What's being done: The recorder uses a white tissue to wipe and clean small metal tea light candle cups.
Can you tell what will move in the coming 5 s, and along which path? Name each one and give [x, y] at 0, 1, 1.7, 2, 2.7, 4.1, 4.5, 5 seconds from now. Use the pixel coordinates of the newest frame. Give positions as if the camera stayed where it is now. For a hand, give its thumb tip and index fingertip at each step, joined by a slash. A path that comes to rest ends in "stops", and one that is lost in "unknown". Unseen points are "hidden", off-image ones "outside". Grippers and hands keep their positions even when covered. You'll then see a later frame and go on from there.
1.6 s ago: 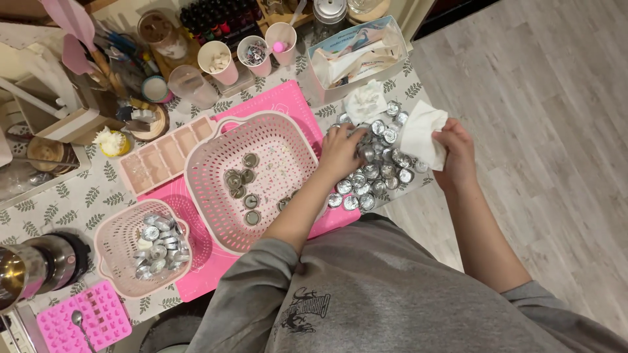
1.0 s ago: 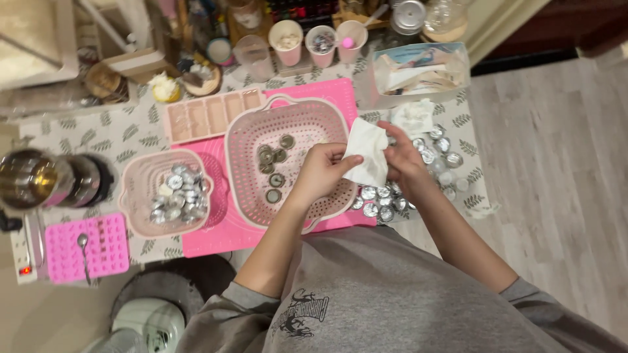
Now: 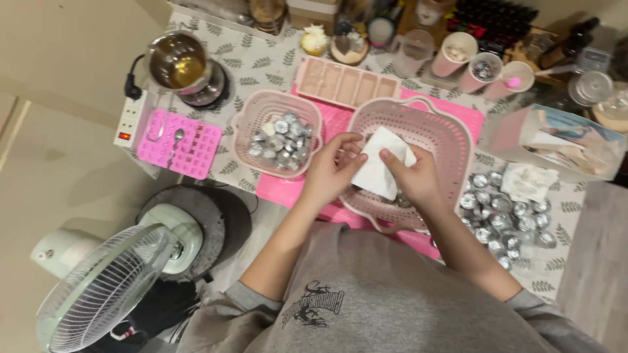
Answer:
white tissue: [382, 162] [336, 158] [322, 173] [327, 163] [329, 145] [298, 127] [302, 137] [324, 165]
left hand: [365, 158]/[359, 140] [311, 145]/[301, 129] [317, 160]/[313, 150] [312, 153]/[310, 143] [256, 137]/[256, 130] [309, 151]/[310, 137] [307, 157]/[305, 145] [313, 153]/[316, 144]
right hand: [384, 154]/[380, 150] [343, 140]/[337, 141] [338, 147]/[323, 156] [337, 146]/[327, 157] [332, 138]/[326, 142] [307, 147]/[297, 128] [320, 156]/[301, 137] [323, 162]/[315, 166]

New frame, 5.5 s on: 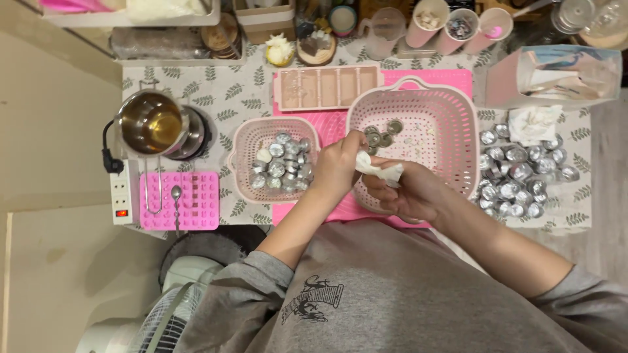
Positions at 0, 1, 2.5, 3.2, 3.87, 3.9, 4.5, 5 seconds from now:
white tissue: [379, 170] [482, 157] [515, 166] [496, 149] [491, 129] [493, 128] [479, 143] [464, 154]
left hand: [363, 157]/[362, 143] [452, 123]/[453, 141] [504, 135]/[498, 136] [417, 130]/[431, 135] [414, 123]/[438, 134] [412, 122]/[437, 134] [415, 122]/[428, 144] [424, 125]/[430, 147]
right hand: [375, 164]/[369, 170] [479, 148]/[476, 159] [527, 178]/[550, 183] [506, 160]/[528, 167] [499, 139]/[482, 120] [494, 142]/[480, 121] [494, 154]/[480, 136] [487, 156]/[460, 141]

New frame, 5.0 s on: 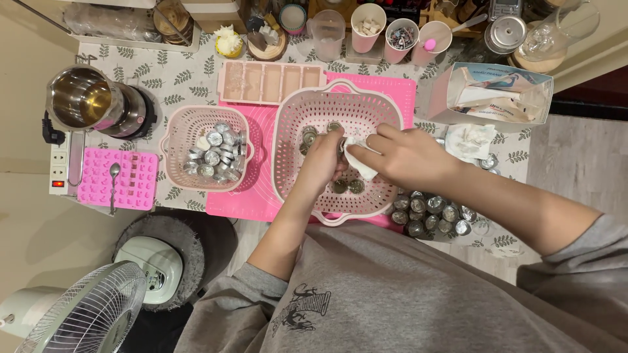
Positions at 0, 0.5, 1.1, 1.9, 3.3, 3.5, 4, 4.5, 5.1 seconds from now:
white tissue: [358, 159] [352, 158] [363, 159] [383, 155] [366, 136] [372, 139] [386, 134] [388, 134] [377, 141]
clear plastic tea light cup: hidden hidden hidden [335, 151] hidden hidden [383, 145] hidden hidden
left hand: [339, 129]/[345, 151] [334, 129]/[341, 149] [335, 137]/[345, 147] [327, 140]/[343, 141] [343, 124]/[357, 147] [345, 125]/[360, 146] [378, 153]/[360, 128] [386, 145]/[369, 134] [363, 139]/[360, 150]
right hand: [382, 163]/[352, 146] [372, 163]/[347, 140] [355, 163]/[357, 174] [390, 145]/[389, 158] [414, 136]/[389, 147] [373, 152]/[374, 131] [382, 143]/[379, 142] [378, 150]/[372, 149] [381, 147]/[376, 136]

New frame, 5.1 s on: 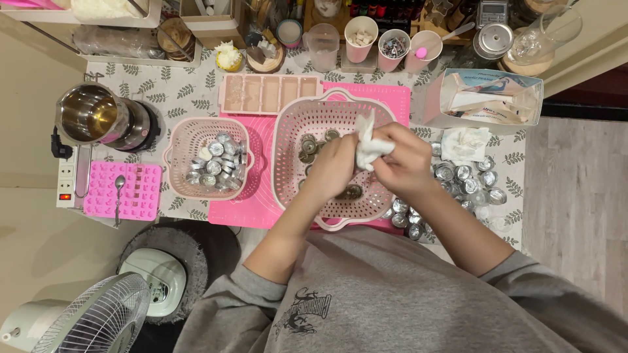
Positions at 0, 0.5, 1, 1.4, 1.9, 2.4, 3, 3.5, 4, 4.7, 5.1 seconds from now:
white tissue: [370, 144] [370, 131] [360, 141] [361, 134] [367, 137] [381, 133] [374, 138] [375, 142] [379, 141] [392, 131] [402, 142]
clear plastic tea light cup: hidden hidden hidden hidden hidden [391, 144] [381, 147] hidden hidden [382, 143] [371, 154]
left hand: [357, 143]/[355, 154] [360, 139]/[349, 134] [350, 134]/[356, 155] [363, 138]/[343, 128] [348, 141]/[347, 151] [347, 138]/[353, 151] [366, 153]/[366, 131] [372, 153]/[371, 135] [375, 151]/[372, 139] [384, 163]/[362, 117] [389, 182]/[379, 132]
right hand: [374, 150]/[368, 139] [361, 151]/[355, 150] [362, 148]/[358, 138] [357, 148]/[350, 149] [360, 148]/[360, 139] [373, 144]/[371, 140] [373, 154]/[368, 155] [374, 149]/[370, 154] [378, 149]/[372, 151] [393, 139]/[384, 138] [396, 151]/[388, 144]

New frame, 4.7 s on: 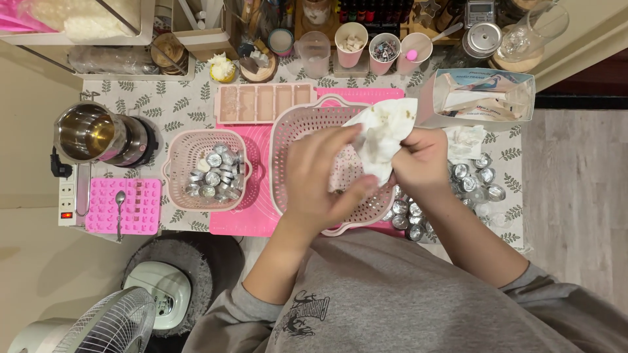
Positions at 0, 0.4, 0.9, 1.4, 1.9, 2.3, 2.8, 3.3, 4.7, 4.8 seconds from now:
white tissue: [382, 135] [391, 146] [412, 146] [453, 138] [364, 171] [364, 171] [359, 173] [356, 163] [363, 153] [375, 139]
clear plastic tea light cup: [373, 147] [361, 160] [356, 163] [364, 167] hidden hidden hidden hidden [312, 153] [315, 155]
left hand: [373, 169]/[349, 125] [380, 187]/[367, 138] [351, 189]/[363, 143] [367, 199]/[369, 147] [344, 157]/[366, 137] [335, 158]/[359, 145] [329, 151]/[360, 148] [326, 135]/[369, 132] [284, 128]/[316, 139] [289, 128]/[324, 144]
right hand: [383, 143]/[374, 143] [386, 155]/[378, 149] [418, 164]/[413, 146] [431, 157]/[442, 126] [369, 188]/[360, 173] [365, 180]/[353, 188] [354, 180]/[342, 186] [359, 169]/[352, 157] [365, 158]/[362, 159] [376, 150]/[370, 152]

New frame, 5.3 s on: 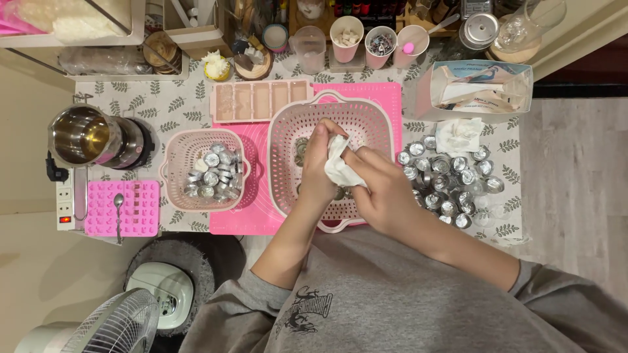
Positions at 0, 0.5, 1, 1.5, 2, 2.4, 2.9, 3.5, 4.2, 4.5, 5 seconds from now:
white tissue: [341, 166] [358, 172] [366, 179] [365, 179] [370, 177] [454, 152] [392, 173] [388, 178] [408, 140] [354, 173] [387, 158]
clear plastic tea light cup: hidden hidden hidden hidden hidden [355, 165] hidden hidden [323, 157] [314, 158] [346, 159]
left hand: [317, 126]/[343, 139] [341, 136]/[355, 152] [337, 136]/[348, 149] [336, 133]/[348, 147] [339, 133]/[355, 148] [346, 132]/[369, 155] [353, 130]/[376, 148] [345, 136]/[359, 154] [302, 128]/[330, 140] [292, 132]/[322, 143] [327, 138]/[353, 147]
right hand: [356, 182]/[340, 155] [379, 188]/[361, 159] [379, 197]/[361, 179] [382, 198]/[347, 162] [391, 202]/[354, 161] [457, 158]/[426, 162] [403, 192]/[389, 162] [407, 194]/[379, 165] [410, 150]/[377, 142] [364, 173]/[360, 167] [390, 160]/[390, 150]

